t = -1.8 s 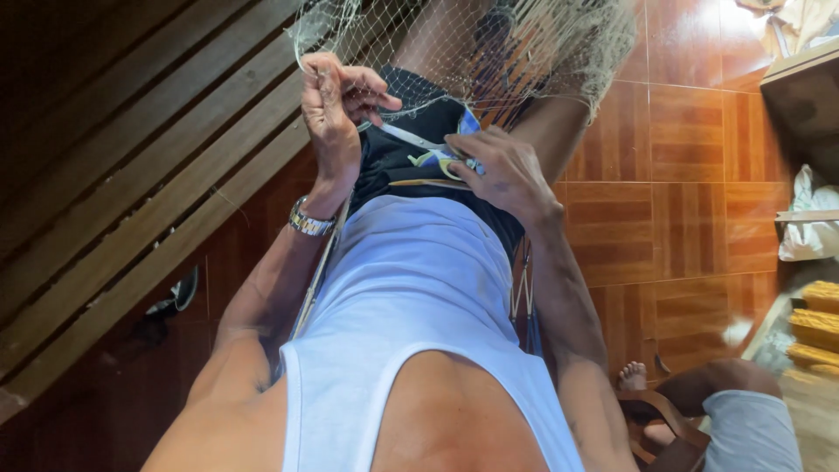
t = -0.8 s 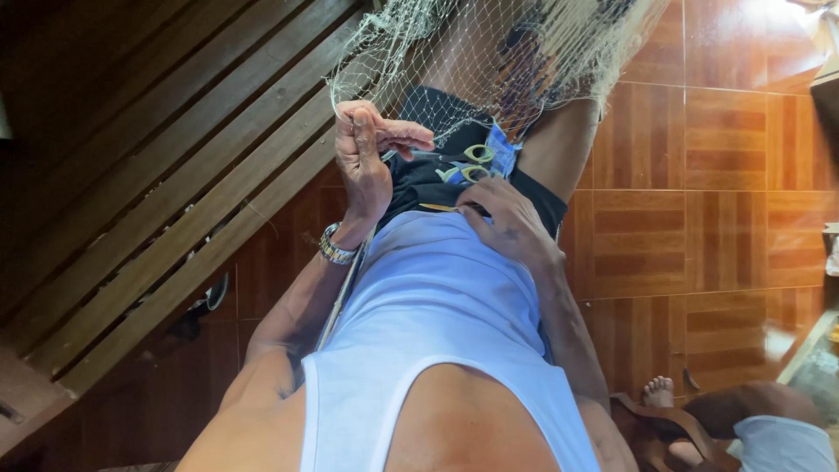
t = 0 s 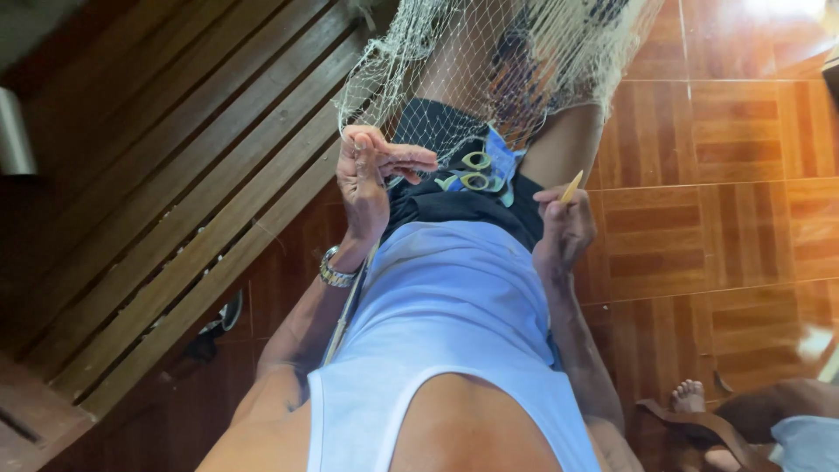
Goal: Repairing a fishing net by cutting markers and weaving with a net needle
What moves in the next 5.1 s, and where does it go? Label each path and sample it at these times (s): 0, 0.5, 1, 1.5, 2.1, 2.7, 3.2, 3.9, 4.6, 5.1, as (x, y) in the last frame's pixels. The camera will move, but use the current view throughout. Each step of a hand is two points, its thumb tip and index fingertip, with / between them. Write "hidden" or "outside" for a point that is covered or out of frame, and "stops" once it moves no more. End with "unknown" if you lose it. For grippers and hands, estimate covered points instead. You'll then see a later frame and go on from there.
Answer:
yellow net needle: (568, 195) (507, 200) (510, 204) (503, 198) (541, 192) (580, 99) (532, 152) (495, 152) (485, 163) (481, 155)
white fishing net: (485, 60) (496, 55) (497, 53) (506, 49) (500, 50) (502, 37) (500, 51) stops
left hand: (354, 141)/(379, 149) (355, 144)/(380, 153) (356, 145)/(382, 153) (362, 146)/(383, 156) (360, 147)/(383, 158) (371, 149)/(384, 162) (367, 150)/(382, 163) (357, 149)/(378, 159) stops
right hand: (558, 205)/(539, 200) (487, 206)/(482, 206) (485, 205)/(480, 201) (485, 199)/(481, 207) (540, 205)/(511, 200) (607, 128)/(589, 91) (543, 171)/(539, 155) (506, 164)/(499, 148) (499, 174)/(488, 160) (490, 166)/(482, 152)

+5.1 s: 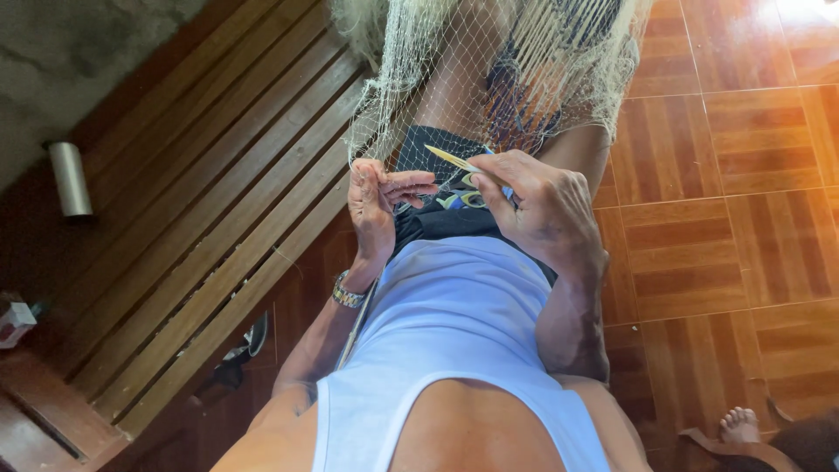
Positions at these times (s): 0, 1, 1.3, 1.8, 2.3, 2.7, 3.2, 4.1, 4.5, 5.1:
yellow net needle: (468, 167) (486, 153) (481, 148) (462, 151) (470, 159) (469, 162) (479, 155) (476, 160) (470, 169) (480, 152)
right hand: (475, 175)/(467, 163) (501, 160)/(489, 150) (492, 156)/(483, 145) (476, 157)/(465, 148) (485, 164)/(474, 154) (481, 166)/(471, 156) (489, 160)/(480, 150) (488, 163)/(479, 156) (483, 167)/(471, 162) (490, 152)/(481, 151)

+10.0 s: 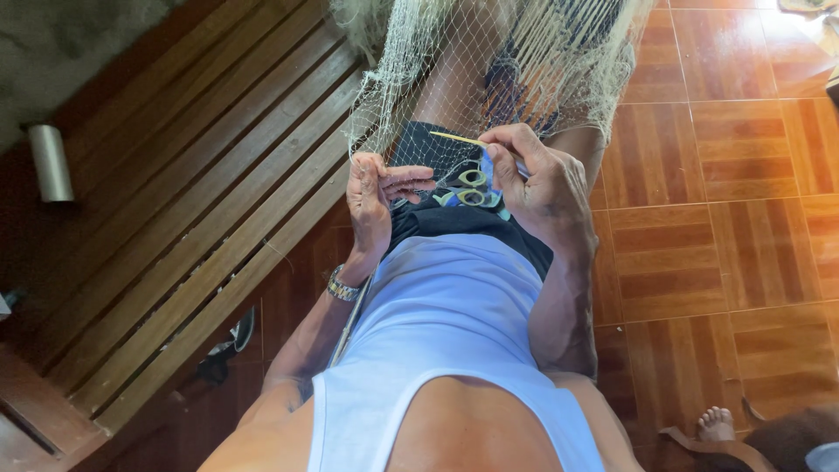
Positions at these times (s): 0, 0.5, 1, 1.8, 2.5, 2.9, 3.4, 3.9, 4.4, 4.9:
yellow net needle: (476, 143) (473, 139) (482, 140) (471, 145) (480, 142) (477, 140) (479, 140) (466, 124) (462, 113) (449, 111)
white fishing net: (488, 69) (489, 67) (488, 68) (486, 69) (487, 67) (487, 68) (485, 69) (484, 57) (474, 41) (477, 30)
right hand: (494, 143)/(484, 140) (488, 143)/(477, 141) (499, 144)/(491, 140) (485, 147)/(476, 141) (496, 141)/(489, 139) (491, 138)/(483, 135) (497, 145)/(487, 140) (481, 129)/(474, 121) (483, 112)/(472, 113) (463, 105)/(452, 107)

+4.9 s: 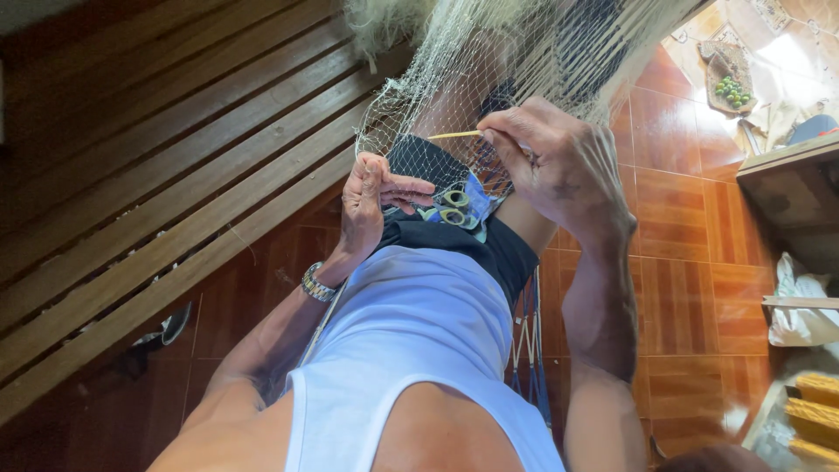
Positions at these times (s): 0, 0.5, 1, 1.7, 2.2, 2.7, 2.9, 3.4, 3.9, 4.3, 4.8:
yellow net needle: (475, 132) (474, 131) (473, 142) (459, 159) (491, 136) (459, 127) (463, 134) (462, 167) (461, 176) (453, 183) (450, 175)
white fishing net: (501, 66) (497, 65) (498, 67) (528, 80) (545, 88) (534, 103) (535, 106) (556, 108) (565, 98) (558, 110) (558, 110)
left hand: (368, 164)/(384, 179) (365, 163)/(383, 179) (374, 162)/(384, 181) (419, 151)/(428, 141) (471, 134)/(471, 137) (441, 132)/(450, 131) (444, 141)/(453, 138) (434, 176)/(456, 164) (457, 184)/(470, 180) (484, 194)/(494, 177) (483, 183)/(484, 185)
right hand: (489, 130)/(479, 129) (493, 126)/(481, 129) (487, 137)/(474, 132) (473, 154)/(467, 151) (506, 150)/(501, 123) (541, 188)/(518, 188) (535, 218)/(514, 220) (506, 224)/(483, 220) (505, 212)/(483, 208) (480, 210)/(469, 209) (487, 210)/(467, 211)

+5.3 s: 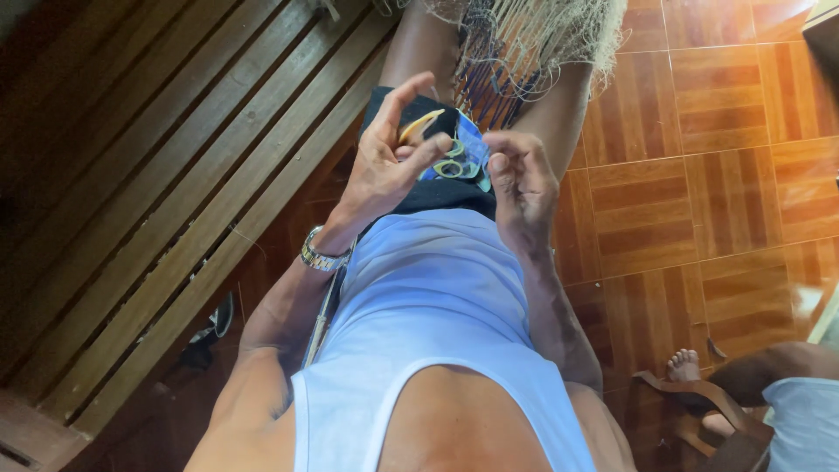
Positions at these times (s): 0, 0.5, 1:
yellow net needle: (416, 128) (444, 167) (496, 135)
white fishing net: (522, 29) (522, 29) outside
left hand: (448, 140)/(433, 79) (444, 126)/(450, 78) outside
right hand: (498, 158)/(490, 138) (448, 167)/(439, 152) (493, 157)/(486, 150)

